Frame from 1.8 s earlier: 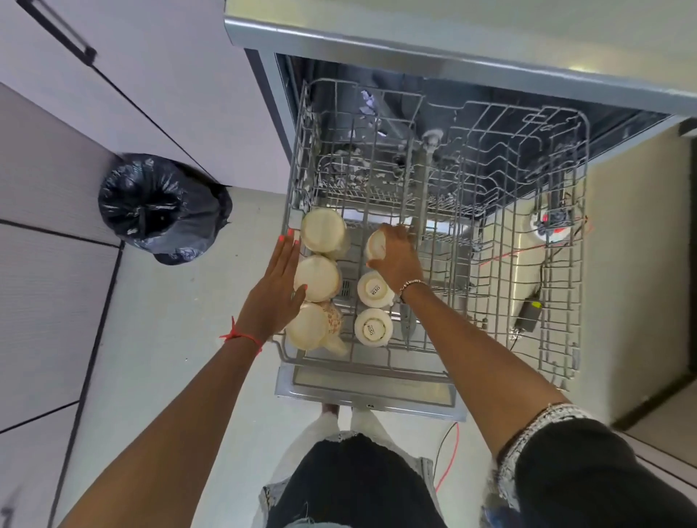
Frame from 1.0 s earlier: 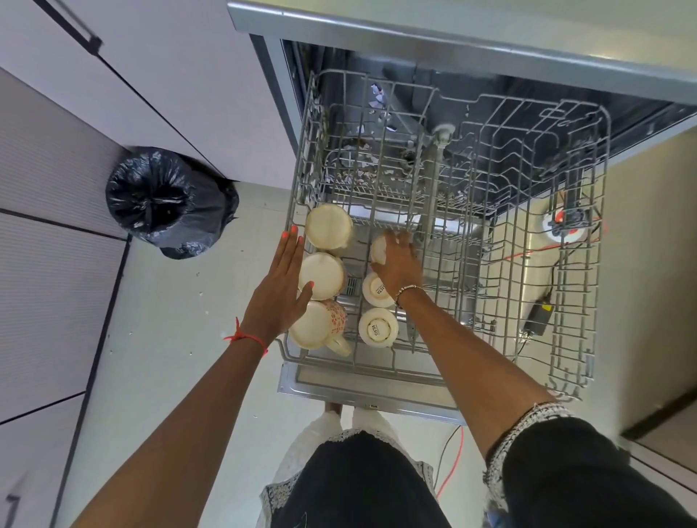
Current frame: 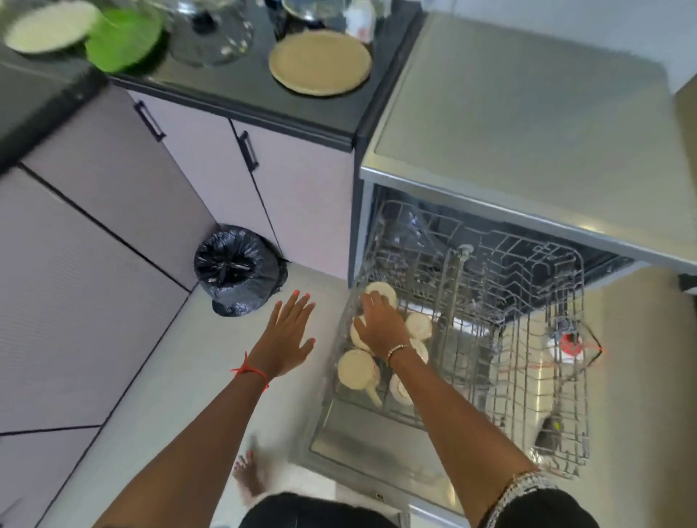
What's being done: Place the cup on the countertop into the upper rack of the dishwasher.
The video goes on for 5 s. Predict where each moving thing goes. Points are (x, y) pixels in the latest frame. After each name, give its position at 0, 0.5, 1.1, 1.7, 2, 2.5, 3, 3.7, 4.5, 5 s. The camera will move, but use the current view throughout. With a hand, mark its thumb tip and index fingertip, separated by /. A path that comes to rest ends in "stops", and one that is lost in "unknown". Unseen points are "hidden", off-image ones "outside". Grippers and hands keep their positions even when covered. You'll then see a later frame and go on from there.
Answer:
small white teacup: (360, 20) (360, 20) (360, 20) (360, 20) (360, 20) (360, 20) (354, 21) (372, 17) (388, 21) (385, 16)
small white teacup: (380, 5) (380, 5) (380, 5) (380, 5) (380, 5) (380, 5) (380, 5) (380, 5) outside outside
left hand: (311, 343)/(304, 319) (160, 304)/(162, 265) (109, 197)/(101, 156) (174, 89)/(171, 57) (215, 70)/(214, 41) (249, 38)/(251, 17) (268, 33)/(267, 15) outside (374, 2)/outside outside
right hand: (359, 315)/(365, 294) (231, 282)/(244, 268) (165, 194)/(188, 162) (241, 90)/(262, 71) (280, 61)/(296, 46) (327, 18)/(341, 1) (344, 19)/(357, 2) (364, 20)/(369, 5) (381, 24)/(383, 9) (372, 19)/outside

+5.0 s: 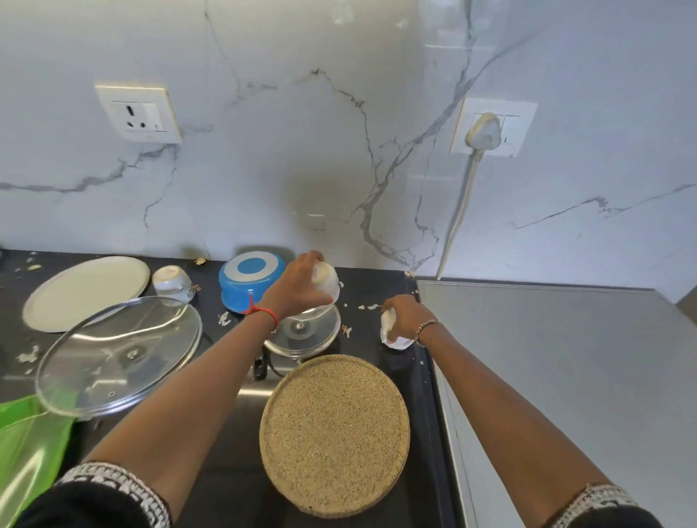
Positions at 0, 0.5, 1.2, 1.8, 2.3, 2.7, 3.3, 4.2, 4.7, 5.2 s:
small white teacup: (394, 328) (358, 408) outside outside hidden hidden outside outside outside outside
small white teacup: (323, 282) (239, 419) outside hidden hidden hidden outside outside stops
left hand: (331, 298)/(322, 263) (252, 442)/(250, 378) outside unknown
right hand: (383, 340)/(382, 308) (343, 433)/(338, 379) outside unknown

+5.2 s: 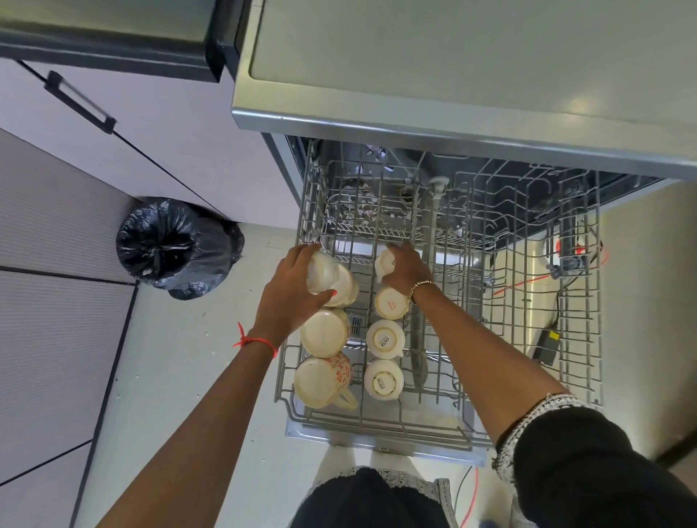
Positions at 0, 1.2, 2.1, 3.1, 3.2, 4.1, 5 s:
small white teacup: (321, 273) (360, 272) (393, 227) stops
left hand: (335, 294)/(318, 243) (359, 290)/(341, 218) (298, 301)/(286, 243) (309, 300)/(288, 244) stops
right hand: (384, 280)/(389, 242) (365, 295)/(349, 247) (407, 241)/(382, 215) (405, 246)/(384, 215) (405, 244)/(387, 213) (404, 245)/(389, 211) (412, 242)/(388, 213)

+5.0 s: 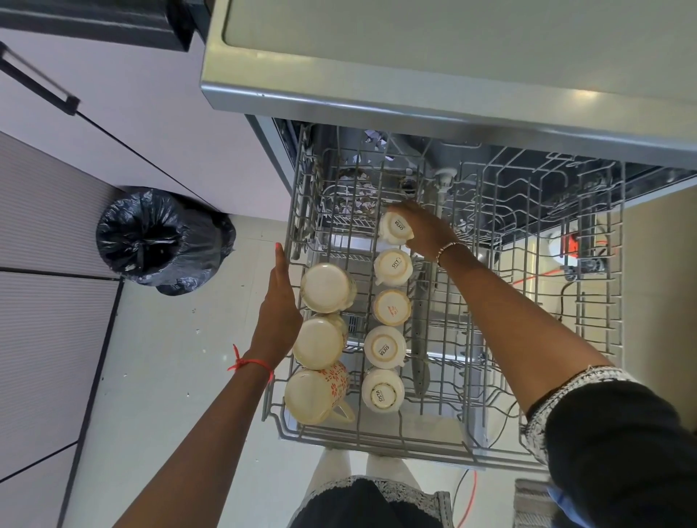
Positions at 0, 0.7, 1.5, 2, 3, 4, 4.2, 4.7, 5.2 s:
left hand: (302, 305)/(278, 244) (299, 295)/(277, 249) (203, 452)/(168, 395) outside outside outside outside outside outside
right hand: (415, 241)/(390, 207) (435, 255)/(413, 210) (338, 400)/(324, 360) (17, 473)/(31, 402) outside outside outside outside outside

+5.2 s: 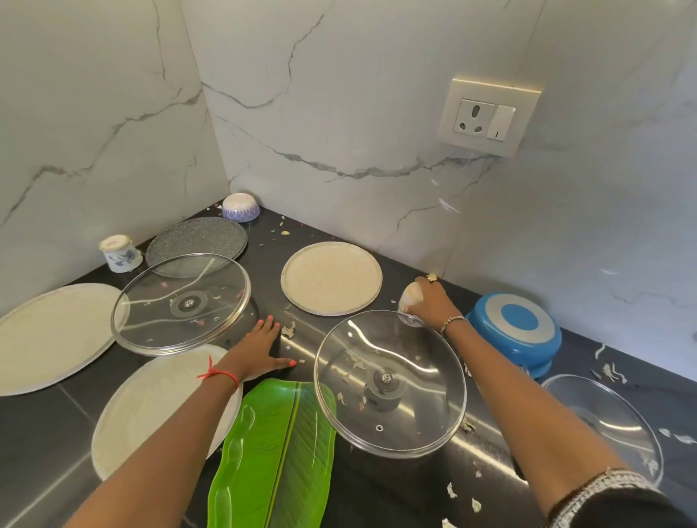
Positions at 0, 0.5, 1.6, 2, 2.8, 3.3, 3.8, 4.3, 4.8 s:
white cup with dark pattern: (413, 300) (410, 280) outside outside hidden hidden hidden outside outside
left hand: (295, 357)/(276, 315) (281, 361)/(270, 321) outside outside unknown
right hand: (405, 309)/(414, 280) (406, 287)/(415, 252) outside outside unknown

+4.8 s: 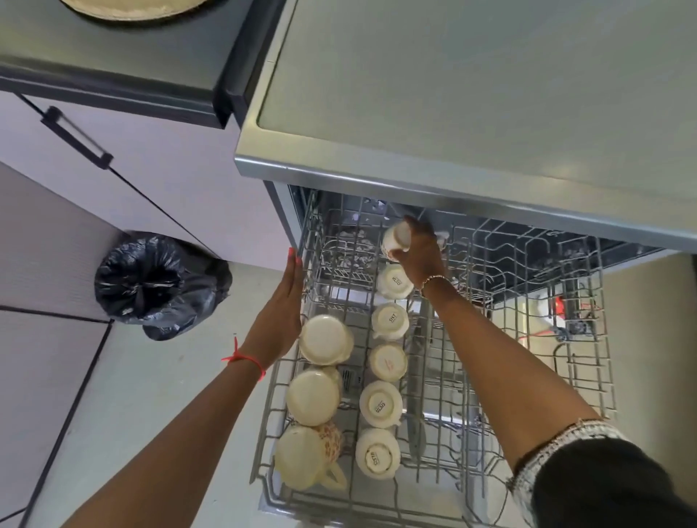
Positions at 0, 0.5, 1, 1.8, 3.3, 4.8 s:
white cup with dark pattern: (397, 241) (391, 244) (390, 245) (394, 244) (151, 473) hidden
left hand: (288, 313)/(298, 254) (291, 309)/(298, 254) (290, 310)/(297, 255) (294, 304)/(295, 256) outside outside
right hand: (392, 253)/(403, 215) (387, 259)/(400, 228) (390, 257)/(396, 226) (384, 262)/(407, 225) outside outside

